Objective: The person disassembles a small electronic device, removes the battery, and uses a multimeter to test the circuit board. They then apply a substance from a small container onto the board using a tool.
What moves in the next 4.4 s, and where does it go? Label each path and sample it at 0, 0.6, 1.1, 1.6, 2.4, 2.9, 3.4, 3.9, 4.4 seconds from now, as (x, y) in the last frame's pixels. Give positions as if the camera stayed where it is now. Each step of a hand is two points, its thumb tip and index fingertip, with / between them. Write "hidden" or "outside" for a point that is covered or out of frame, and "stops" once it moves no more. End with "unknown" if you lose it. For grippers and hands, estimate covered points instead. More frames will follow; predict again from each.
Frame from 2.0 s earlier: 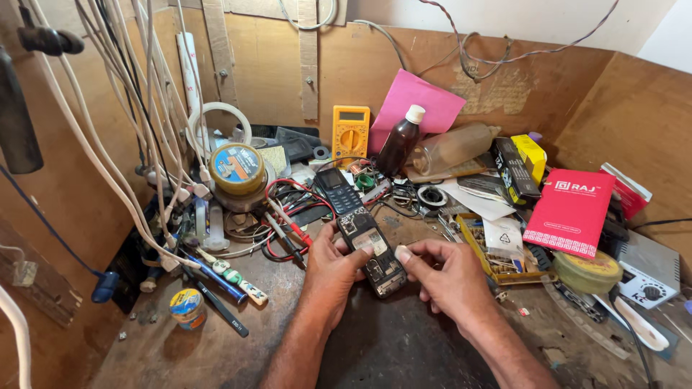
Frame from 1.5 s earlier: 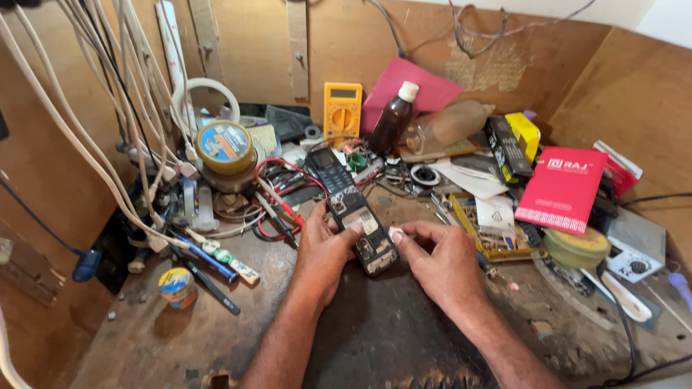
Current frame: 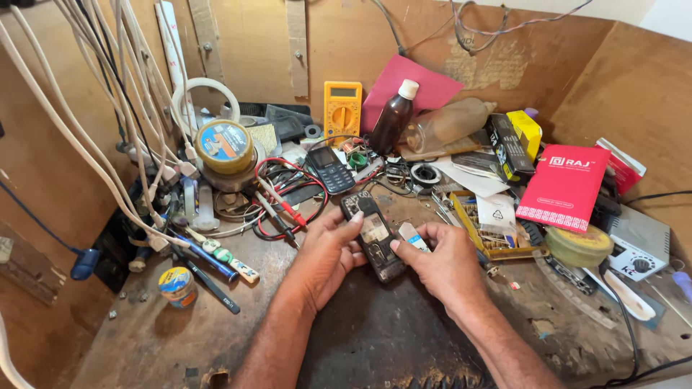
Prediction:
black phone body (front housing with screen): (374, 237) (375, 234) (373, 249) (377, 223) (359, 228) (357, 229) (360, 232) (357, 231) (348, 225)
black phone back frame: (374, 237) (375, 234) (373, 249) (377, 223) (359, 228) (357, 229) (360, 232) (357, 231) (348, 225)
flat metal pry tool with blue band: (414, 239) (413, 239) (419, 222) (431, 223) (397, 207) (369, 206) (390, 217) (355, 201) hidden
left hand: (360, 214)/(372, 205) (361, 211)/(374, 205) (363, 205)/(391, 230) (370, 228)/(360, 203) (346, 220)/(340, 199) stops
right hand: (396, 245)/(407, 247) (396, 242)/(410, 240) (393, 218)/(393, 227) (408, 221)/(410, 229) (391, 213)/(390, 201) (377, 215)/(375, 201) (378, 209)/(377, 209) (362, 204)/(357, 191) (363, 208)/(351, 196)

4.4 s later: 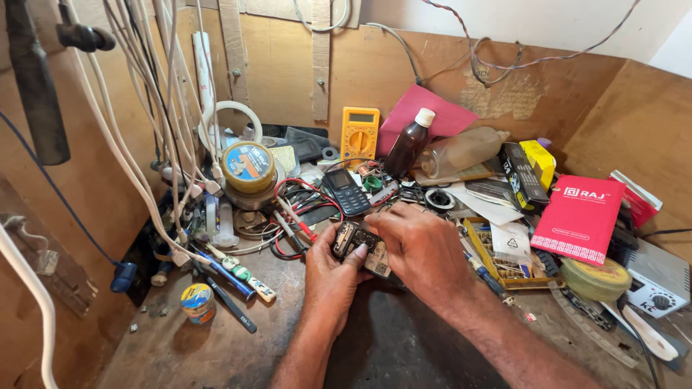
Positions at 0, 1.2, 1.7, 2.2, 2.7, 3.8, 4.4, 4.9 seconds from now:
black phone body (front housing with screen): (365, 250) (379, 257) (376, 257) (371, 251) (379, 258) (379, 260) (382, 256) (387, 256)
black phone back frame: (365, 250) (379, 257) (376, 257) (371, 251) (379, 258) (379, 260) (382, 256) (387, 256)
flat metal pry tool with blue band: hidden (384, 230) (371, 226) (380, 229) (387, 231) (379, 231) (420, 234) (421, 235)
left hand: (366, 246)/(359, 223) (367, 248)/(360, 226) (367, 247)/(360, 225) (367, 247)/(360, 226) (367, 249)/(362, 228) (367, 250)/(362, 228) (371, 247)/(364, 223) (386, 259)/(374, 225)
right hand: (383, 234)/(372, 221) (374, 226)/(371, 224) (377, 227)/(373, 215) (386, 234)/(373, 220) (373, 226)/(367, 222) (372, 228)/(368, 220) (395, 247)/(401, 237) (402, 243)/(409, 236)

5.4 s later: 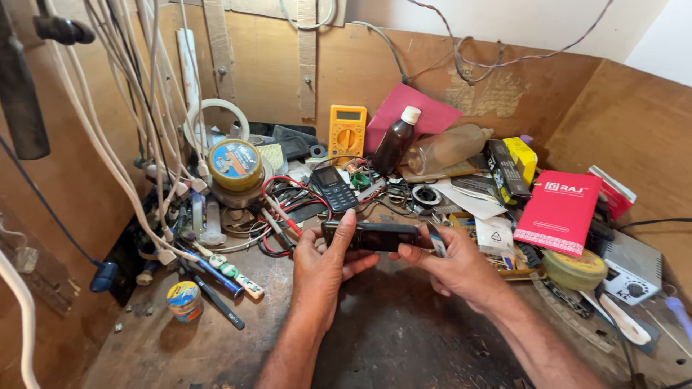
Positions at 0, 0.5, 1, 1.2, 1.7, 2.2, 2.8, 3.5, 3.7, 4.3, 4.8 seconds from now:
black phone body (front housing with screen): (373, 237) (373, 243) (373, 251) (374, 252) (381, 255) (368, 241) (367, 250) (362, 248) (362, 247) stops
black phone back frame: (373, 232) (373, 241) (373, 251) (374, 252) (381, 255) (368, 241) (367, 250) (362, 248) (362, 247) stops
flat metal pry tool with blue band: (437, 241) (430, 242) (417, 237) (416, 236) (421, 237) (441, 233) (420, 239) (395, 246) (395, 246) (406, 262) (402, 255)
left hand: (346, 217)/(344, 225) (355, 231)/(341, 214) (371, 255)/(357, 218) (371, 257)/(358, 220) (368, 239)/(362, 234) (365, 246)/(366, 233) (368, 257)/(361, 235) (362, 256)/(345, 226) (363, 255)/(344, 225) (364, 255)/(348, 225) (347, 231)/(351, 225)
right hand: (402, 249)/(399, 247) (400, 259)/(395, 246) (396, 285)/(401, 241) (397, 287)/(404, 241) (405, 279)/(403, 233) (411, 229)/(414, 238) (415, 230)/(403, 254) (397, 250)/(397, 238) (394, 249)/(395, 235) (395, 251)/(392, 247) (361, 278)/(397, 247)

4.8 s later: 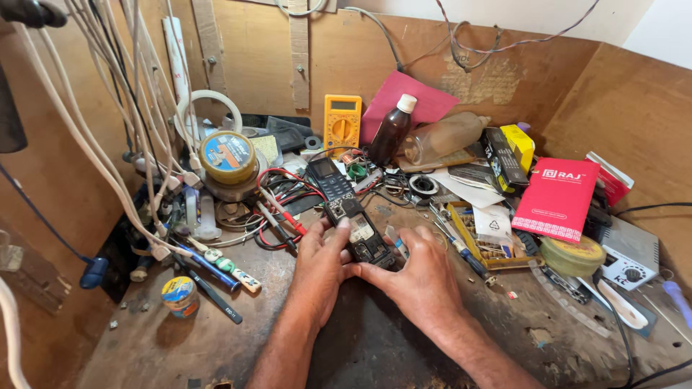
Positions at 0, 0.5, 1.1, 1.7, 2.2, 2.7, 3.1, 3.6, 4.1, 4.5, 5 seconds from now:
black phone back frame: (361, 232) (369, 222) (428, 222) (416, 223) (409, 211) stops
flat metal pry tool with blue band: (399, 244) (422, 246) (476, 227) (440, 226) (414, 239) (414, 238) (400, 233) (387, 237) (390, 235) (394, 237) (389, 240)
left hand: (343, 222)/(347, 216) (327, 214)/(349, 212) (343, 225)/(350, 213) (343, 223)/(350, 211) (349, 226)/(353, 207) (360, 251)/(355, 206) (360, 253)/(357, 208) (360, 249)/(354, 212) (358, 245)/(352, 210) stops
right hand: (358, 268)/(394, 236) (386, 238)/(398, 241) (443, 222)/(454, 227) (427, 225)/(444, 218) (380, 245)/(385, 244) (390, 234)/(390, 248) (397, 226)/(389, 238) (389, 238)/(387, 242) (390, 237)/(392, 234) (389, 239)/(392, 229) (389, 250)/(391, 236)

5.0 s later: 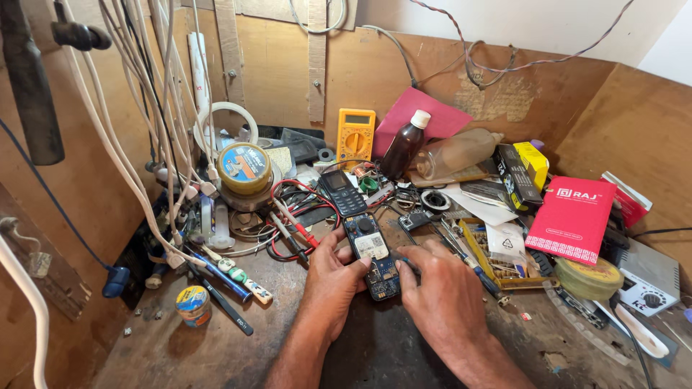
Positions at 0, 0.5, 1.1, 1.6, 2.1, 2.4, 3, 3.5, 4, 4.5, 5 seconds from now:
black phone body (front housing with screen): (373, 257) (368, 260) (369, 265) (370, 268) (373, 268) (374, 283) (389, 275) (398, 266) (398, 247) (432, 237) (433, 235)
blue circuit board with white label: (373, 256) (366, 257) (359, 252) (361, 253) (362, 253) (364, 255) (370, 250) (365, 230) (370, 243) (375, 255) (381, 257)
flat metal pry tool with blue band: (403, 258) (390, 258) (387, 256) (393, 261) (413, 260) (415, 261) (414, 265) (414, 263) (446, 247) (471, 231) (475, 224)
left hand: (369, 258)/(355, 226) (358, 231)/(367, 228) (366, 240)/(368, 231) (374, 245)/(374, 229) (377, 247)/(375, 231) (386, 252)/(368, 227) (385, 255)/(344, 213) (388, 260)/(355, 229) (363, 250)/(350, 212) (370, 278)/(367, 258) (376, 278)/(364, 248)
right hand: (403, 268)/(405, 254) (389, 264)/(388, 259) (386, 261)/(385, 256) (379, 269)/(388, 253) (382, 273)/(388, 258) (386, 276)/(387, 260) (385, 266)/(384, 269) (388, 275)/(388, 276) (417, 258)/(423, 253) (445, 243)/(454, 240) (447, 236)/(462, 232)

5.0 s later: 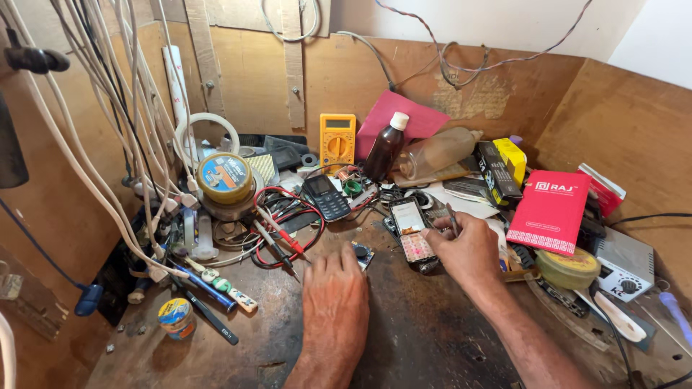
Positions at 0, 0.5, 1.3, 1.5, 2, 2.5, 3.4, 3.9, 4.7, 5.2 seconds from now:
black phone body (front housing with screen): (413, 232) (411, 222) (389, 229) stops
blue circuit board with white label: (361, 257) (356, 258) (344, 255) (348, 254) stops
flat metal pry tool with blue band: (452, 219) (442, 232) (403, 252) (399, 252) (395, 257) (393, 259) (396, 259) stops
left hand: (356, 278)/(344, 250) (361, 276)/(333, 237) (347, 250)/(352, 239) (347, 243)/(349, 234) (336, 245)/(351, 228) (336, 243)/(351, 230) (347, 260)/(350, 232) (344, 265)/(351, 232) (344, 276)/(346, 230) (347, 269)/(337, 226)
right hand: (425, 233)/(440, 228) (409, 251)/(447, 222) (383, 250)/(394, 241) (381, 252)/(392, 243) (377, 259)/(391, 253) (376, 262)/(392, 260) (378, 261)/(395, 256) (376, 263)/(396, 263) (377, 264)/(395, 259) (384, 258)/(396, 257)

